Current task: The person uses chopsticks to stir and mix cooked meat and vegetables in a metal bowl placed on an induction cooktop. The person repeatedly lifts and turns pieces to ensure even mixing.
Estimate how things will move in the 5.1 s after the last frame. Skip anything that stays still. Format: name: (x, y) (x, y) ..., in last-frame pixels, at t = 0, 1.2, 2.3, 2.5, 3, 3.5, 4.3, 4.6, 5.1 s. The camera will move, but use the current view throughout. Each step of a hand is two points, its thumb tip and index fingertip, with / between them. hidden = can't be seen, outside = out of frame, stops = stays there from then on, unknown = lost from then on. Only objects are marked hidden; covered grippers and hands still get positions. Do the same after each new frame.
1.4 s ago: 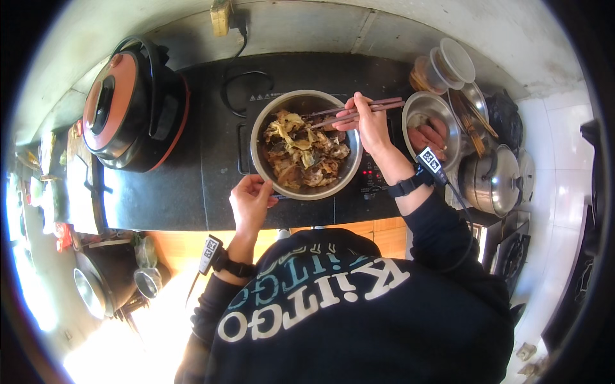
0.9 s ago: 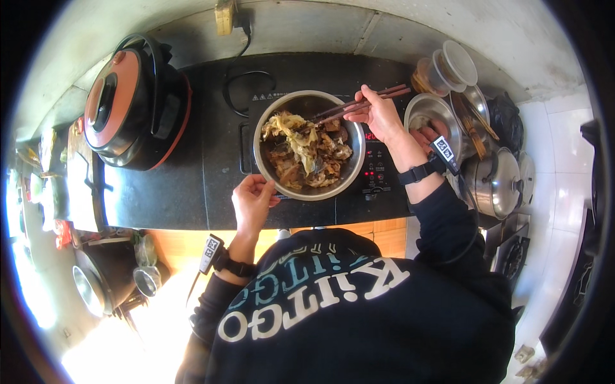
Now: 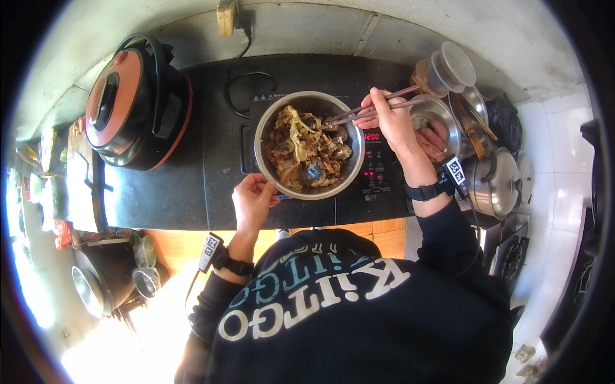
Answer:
brown wooden chopstick: (375, 113) (360, 104) (351, 135) (361, 132) (339, 125) (326, 124) (314, 160) (320, 163) (334, 198)
brown wooden chopstick: (373, 105) (354, 93) (349, 122) (359, 120) (337, 112) (324, 114) (312, 146) (317, 152) (332, 194)
right hand: (373, 88)/(365, 105) (360, 79)/(348, 96) (350, 110)/(344, 125) (357, 110)/(350, 122) (327, 101)/(322, 115) (310, 107)/(308, 119) (294, 146)/(297, 152) (302, 151)/(301, 157) (315, 196)/(318, 192)

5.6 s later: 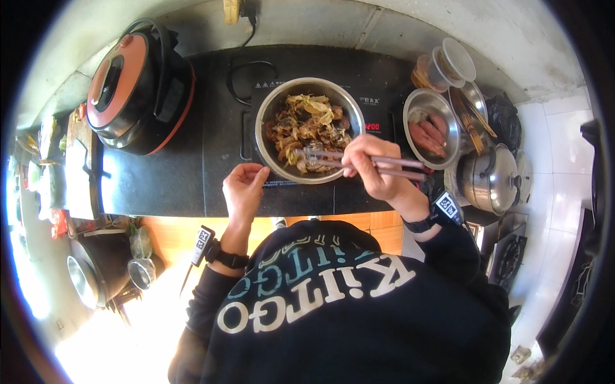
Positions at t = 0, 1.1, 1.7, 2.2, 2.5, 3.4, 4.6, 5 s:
brown wooden chopstick: (367, 168) (361, 160) (347, 177) (361, 160) (374, 167) (362, 174) (380, 177) (358, 181)
brown wooden chopstick: (365, 158) (358, 149) (344, 170) (358, 150) (372, 158) (361, 169) (380, 166) (355, 171)
left hand: (266, 168)/(263, 170) (262, 182)/(260, 182) (278, 175)/(276, 178) (279, 174)/(276, 178) (285, 173)/(283, 180) (285, 171)/(282, 181) stops
right hand: (348, 157)/(348, 164) (342, 144)/(341, 158) (325, 172)/(327, 172) (346, 146)/(342, 156) (358, 162)/(360, 165) (345, 172)/(348, 169) (371, 160)/(365, 166) (336, 168)/(336, 170)

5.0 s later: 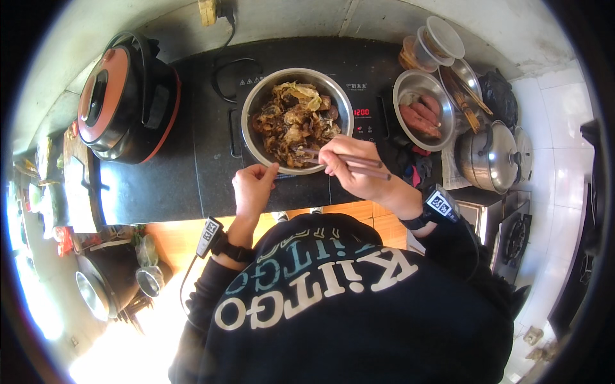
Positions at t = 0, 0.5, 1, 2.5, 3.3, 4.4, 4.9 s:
brown wooden chopstick: (348, 168) (311, 155) (360, 141) (325, 192) (328, 154) (352, 110) (367, 101)
brown wooden chopstick: (344, 157) (291, 148) (231, 175) (257, 188) (306, 147) (362, 89) (376, 84)
left hand: (276, 166)/(272, 178) (296, 151)/(298, 137) (244, 160)/(254, 162) (275, 168)/(276, 167) (305, 158)/(300, 146) (262, 160)/(262, 168) (254, 160)/(255, 167)
right hand: (323, 156)/(324, 159) (287, 158)/(284, 150) (339, 128)/(337, 142) (306, 184)/(319, 183) (304, 150)/(304, 143) (333, 84)/(330, 105) (357, 73)/(348, 93)

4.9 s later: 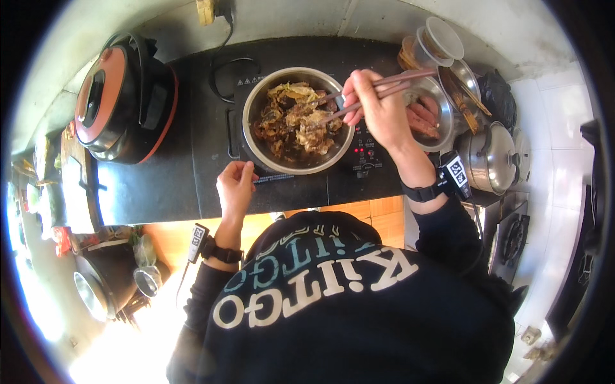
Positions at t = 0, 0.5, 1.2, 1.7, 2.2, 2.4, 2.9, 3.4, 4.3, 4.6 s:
brown wooden chopstick: (365, 103) (362, 95) (405, 111) (382, 114) (383, 132) (375, 138) (327, 194) (362, 140) (368, 147) (381, 145)
brown wooden chopstick: (375, 85) (374, 79) (415, 105) (386, 99) (387, 116) (371, 122) (326, 189) (365, 132) (370, 133) (385, 130)
left hand: (251, 161)/(253, 168) (244, 163)/(247, 171) (237, 166)/(241, 173) (233, 166)/(237, 173) (233, 165)/(237, 174) (235, 164)/(238, 172) (244, 160)/(248, 166) (250, 161)/(254, 165) (271, 169)/(265, 191) (255, 204)/(245, 215)
right hand: (356, 74)/(347, 94) (378, 62)/(363, 79) (421, 90)/(407, 99) (400, 87)/(381, 100) (389, 103)/(372, 116) (362, 116)/(354, 128) (313, 191)/(317, 185) (381, 116)/(366, 130) (357, 126)/(351, 137) (376, 121)/(367, 134)

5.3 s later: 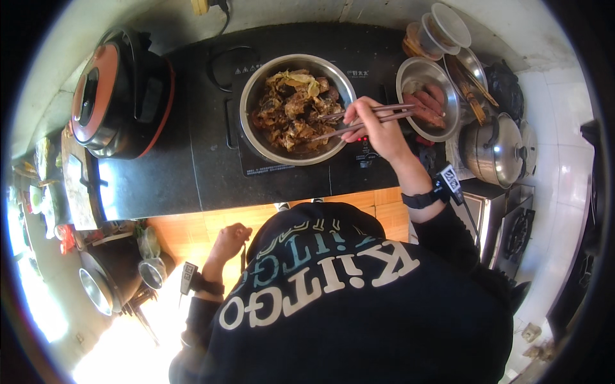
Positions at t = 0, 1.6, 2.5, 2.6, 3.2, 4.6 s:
brown wooden chopstick: (363, 126) (387, 123) (366, 89) (366, 89) (384, 88) (349, 96)
brown wooden chopstick: (367, 111) (388, 107) (366, 78) (366, 77) (381, 74) (352, 82)
left hand: (248, 231)/(247, 232) (275, 155)/(275, 164) (270, 158)/(272, 161) (270, 158)/(272, 161) (270, 158)/(272, 161) (265, 170)/(262, 173)
right hand: (359, 100)/(349, 114) (388, 98)/(370, 111) (354, 73)/(349, 80) (352, 72)/(347, 81) (376, 63)/(364, 78) (344, 72)/(332, 84)

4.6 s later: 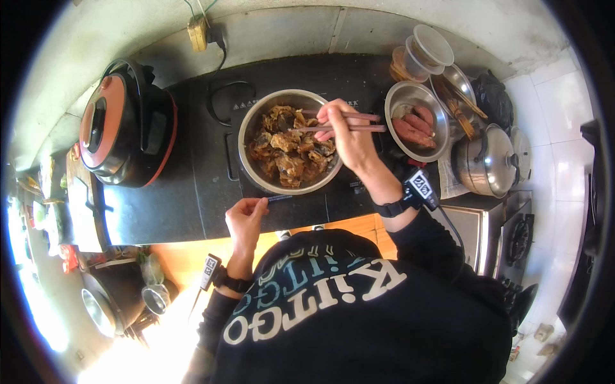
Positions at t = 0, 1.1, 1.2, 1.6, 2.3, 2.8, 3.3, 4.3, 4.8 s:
brown wooden chopstick: (338, 129) (344, 132) (343, 134) (347, 118) (321, 115) (331, 112) (313, 125) (306, 139) (312, 172)
brown wooden chopstick: (340, 115) (346, 121) (345, 123) (345, 111) (323, 104) (331, 101) (310, 114) (305, 127) (312, 167)
left hand: (265, 200)/(262, 202) (252, 213)/(252, 217) (260, 205)/(260, 209) (269, 185)/(268, 192) (271, 186)/(273, 192) (264, 182)/(265, 187) (267, 184)/(269, 188) (261, 195)/(261, 199) (254, 209)/(254, 214)
right hand: (332, 106)/(322, 118) (342, 112)/(332, 122) (339, 114)/(329, 123) (344, 99)/(334, 113) (312, 95)/(305, 108) (317, 93)/(313, 104) (297, 106)/(293, 122) (291, 120)/(286, 133) (297, 165)/(300, 159)

